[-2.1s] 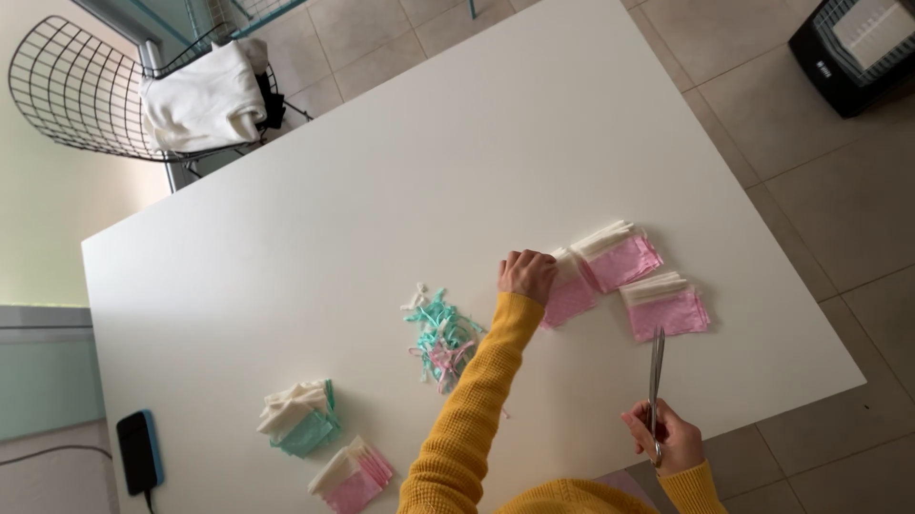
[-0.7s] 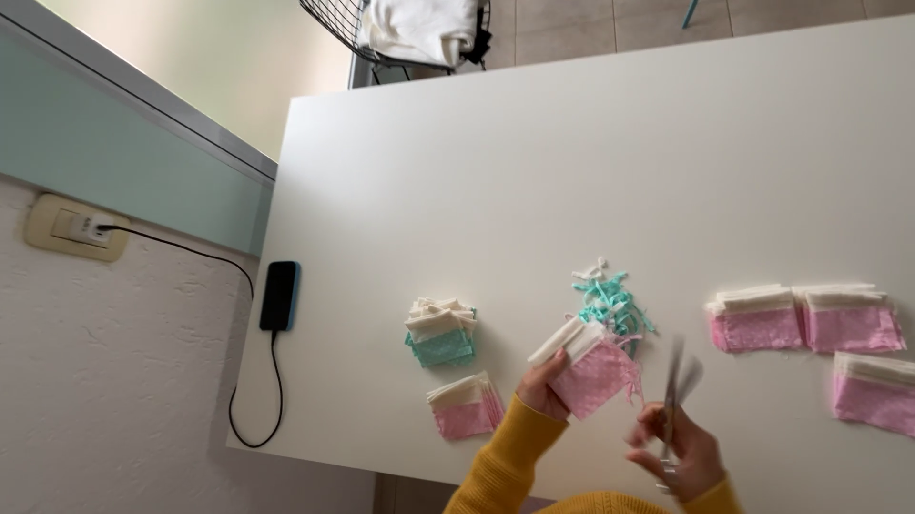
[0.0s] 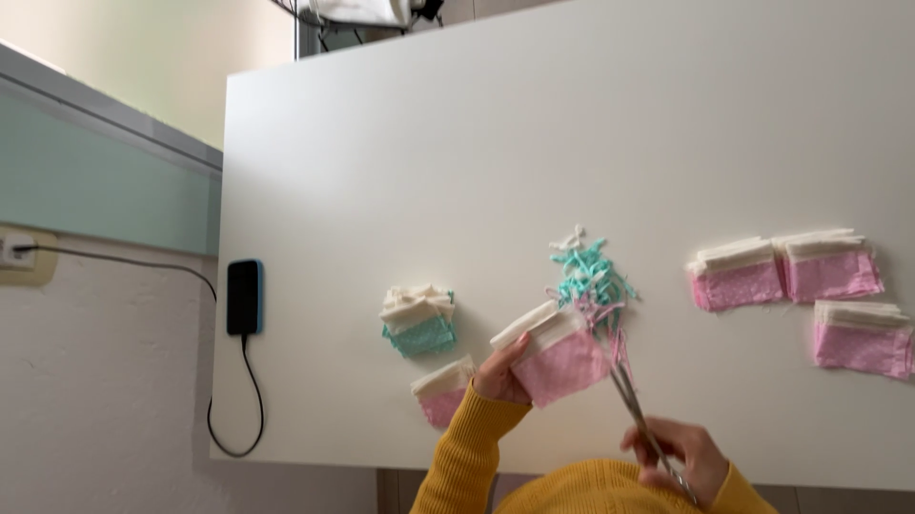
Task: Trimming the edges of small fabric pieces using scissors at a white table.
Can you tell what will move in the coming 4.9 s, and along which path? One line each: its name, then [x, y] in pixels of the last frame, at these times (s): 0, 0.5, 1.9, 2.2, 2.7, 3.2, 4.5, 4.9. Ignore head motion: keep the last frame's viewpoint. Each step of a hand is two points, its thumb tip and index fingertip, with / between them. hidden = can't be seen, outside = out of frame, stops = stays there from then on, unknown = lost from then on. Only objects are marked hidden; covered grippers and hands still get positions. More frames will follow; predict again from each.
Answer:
metal scissors: [639, 421] [631, 419] [623, 400] [619, 392] [618, 392] [619, 389] [645, 322] [621, 416]
pink and cream fabric piece: [552, 354] [551, 361] [562, 367] [560, 363] [564, 372] [567, 365] [560, 355] [554, 340]
left hand: [525, 335]/[553, 319] [530, 346]/[548, 331] [541, 354]/[557, 338] [541, 352]/[556, 335] [547, 359]/[557, 343] [548, 354]/[561, 338] [537, 349]/[548, 337] [532, 335]/[544, 321]
right hand: [637, 477]/[633, 443] [615, 467]/[619, 431] [607, 443]/[622, 419] [606, 436]/[622, 422] [601, 435]/[612, 417] [600, 426]/[616, 420] [616, 362]/[616, 341] [605, 458]/[609, 431]

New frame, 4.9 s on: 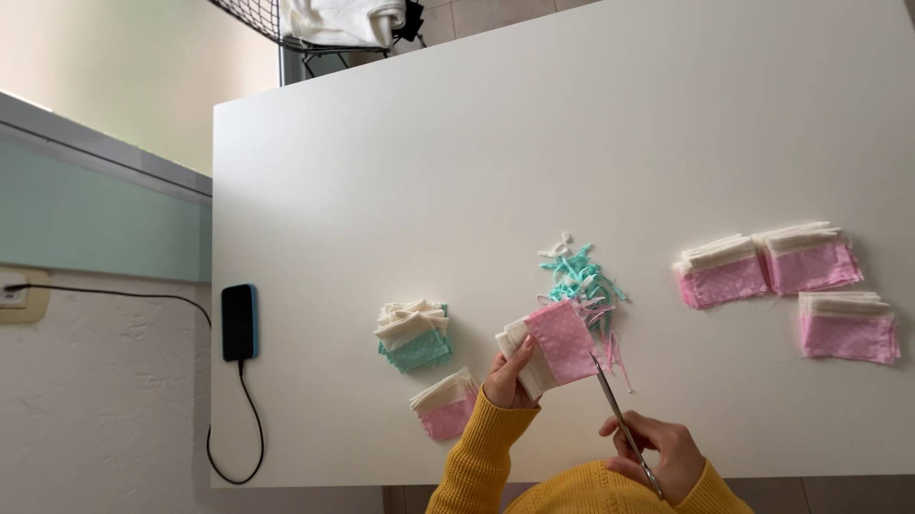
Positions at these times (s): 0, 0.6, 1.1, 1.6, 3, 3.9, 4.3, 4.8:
metal scissors: [620, 420] [622, 409] [622, 408] [618, 400] [607, 373] [653, 379] [705, 394] [769, 375]
pink and cream fabric piece: [549, 347] [552, 351] [555, 349] [559, 356] [568, 367] [467, 393] stops
pink and cream fabric piece: [721, 271] [721, 271] [721, 271] [721, 271] [721, 271] [721, 271] [721, 271] [741, 266]
left hand: [527, 343]/[539, 329] [528, 342]/[542, 329] [528, 342]/[545, 329] [533, 350]/[550, 333] [543, 359]/[560, 346] [473, 364]/[466, 350] [690, 252]/[692, 236] [704, 255]/[698, 249]
right hand: [606, 463]/[609, 436] [611, 453]/[614, 429] [610, 449]/[621, 436] [608, 444]/[617, 430] [591, 416]/[606, 414] [632, 399]/[635, 402] [680, 415]/[683, 414] [741, 389]/[746, 391]

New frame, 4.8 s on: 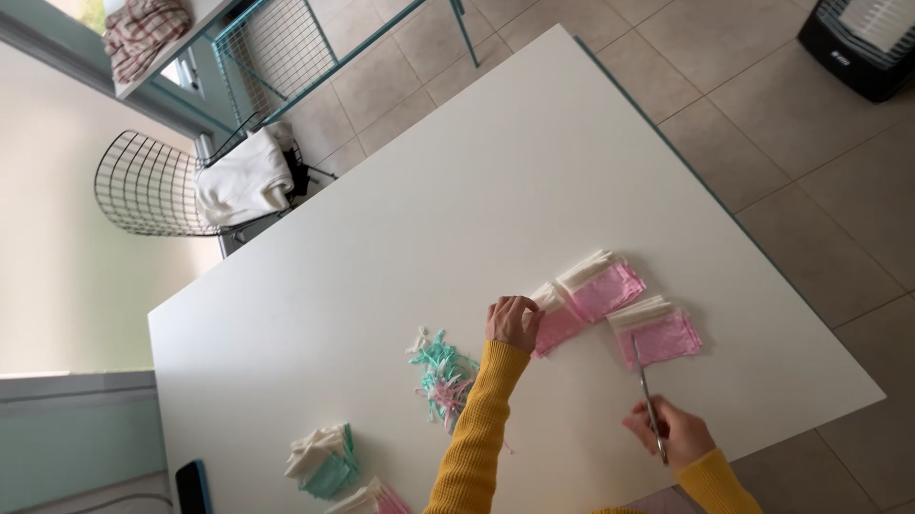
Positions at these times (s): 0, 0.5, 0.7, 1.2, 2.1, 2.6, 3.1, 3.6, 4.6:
metal scissors: [648, 400] [620, 318] [599, 301] [553, 327] [521, 470] [524, 465] [521, 462] [514, 452] [511, 442]
pink and cream fabric piece: [555, 318] [564, 335] [561, 333] [518, 397] [432, 432] [430, 429] [435, 430] [443, 437] [455, 444]
left hand: [539, 311]/[532, 308] [549, 325]/[540, 318] [552, 317]/[544, 311] [520, 391]/[534, 381] [432, 423]/[444, 424] [428, 422]/[442, 423] [433, 423]/[446, 426] [441, 429]/[455, 429] [451, 436]/[466, 435]
right hand: [627, 424]/[636, 422] [588, 337]/[613, 320] [585, 323]/[602, 305] [528, 370]/[544, 354] outside/[523, 492] [517, 509]/[530, 488] [517, 511]/[527, 491] [505, 498]/[518, 482] [500, 484]/[520, 469]

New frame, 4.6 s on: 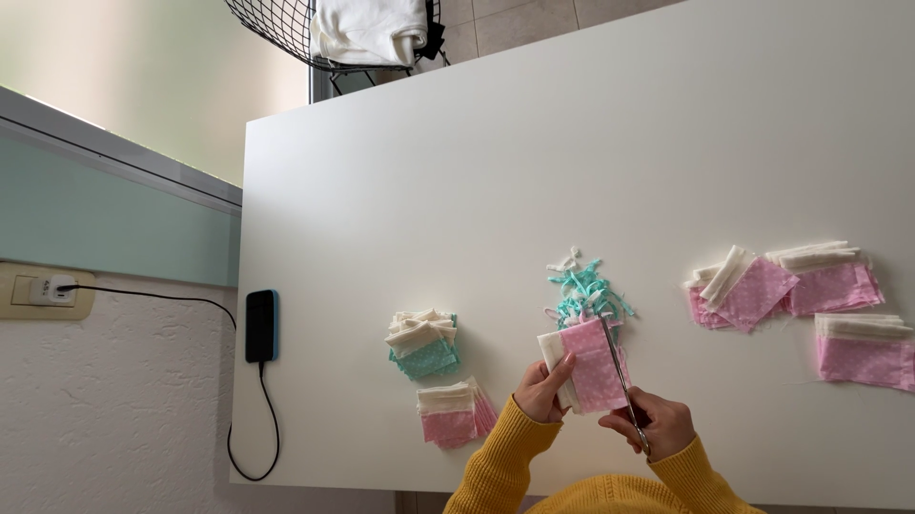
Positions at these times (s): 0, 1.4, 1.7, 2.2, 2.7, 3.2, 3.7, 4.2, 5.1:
metal scissors: [623, 385] [637, 405] [626, 415] [626, 410] [627, 410] [625, 388] [620, 385] [650, 381] [807, 408]
pink and cream fabric piece: [583, 367] [562, 349] [564, 352] [564, 353] [569, 354] [576, 356] [577, 356] [467, 407] [453, 402]
left hand: [565, 358]/[578, 362] [534, 344]/[554, 323] [540, 345]/[558, 328] [538, 347]/[560, 331] [546, 349]/[565, 334] [556, 350]/[575, 337] [557, 349]/[573, 341] [462, 409]/[451, 400] [727, 260]/[727, 242]
right hand: [601, 419]/[624, 413] [623, 441]/[622, 419] [604, 448]/[615, 429] [605, 444]/[620, 428] [609, 444]/[622, 433] [603, 420]/[618, 415] [599, 415]/[617, 419] [630, 400]/[635, 408] [770, 421]/[773, 426]

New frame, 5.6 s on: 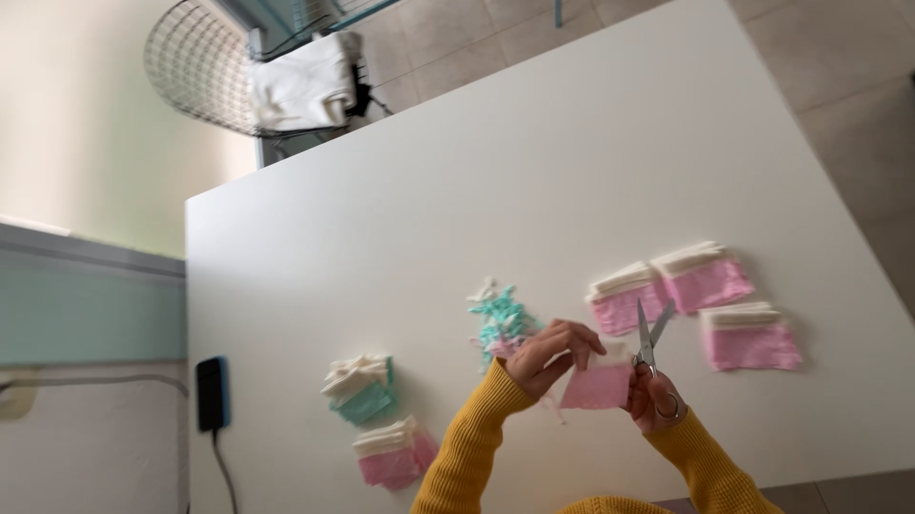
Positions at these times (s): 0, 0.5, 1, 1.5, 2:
metal scissors: [648, 354] [570, 368] [551, 462] [548, 441] [549, 436]
pink and cream fabric piece: [598, 378] [449, 428] [388, 408] [409, 406] [407, 408]
left hand: [578, 359]/[576, 368] [479, 407]/[494, 400] [442, 386]/[458, 375] [451, 387]/[468, 373] [449, 387]/[469, 371]
right hand: [660, 376]/[634, 367] [530, 413]/[554, 408] [537, 506]/[542, 475] [532, 481]/[542, 457] [534, 476]/[549, 462]

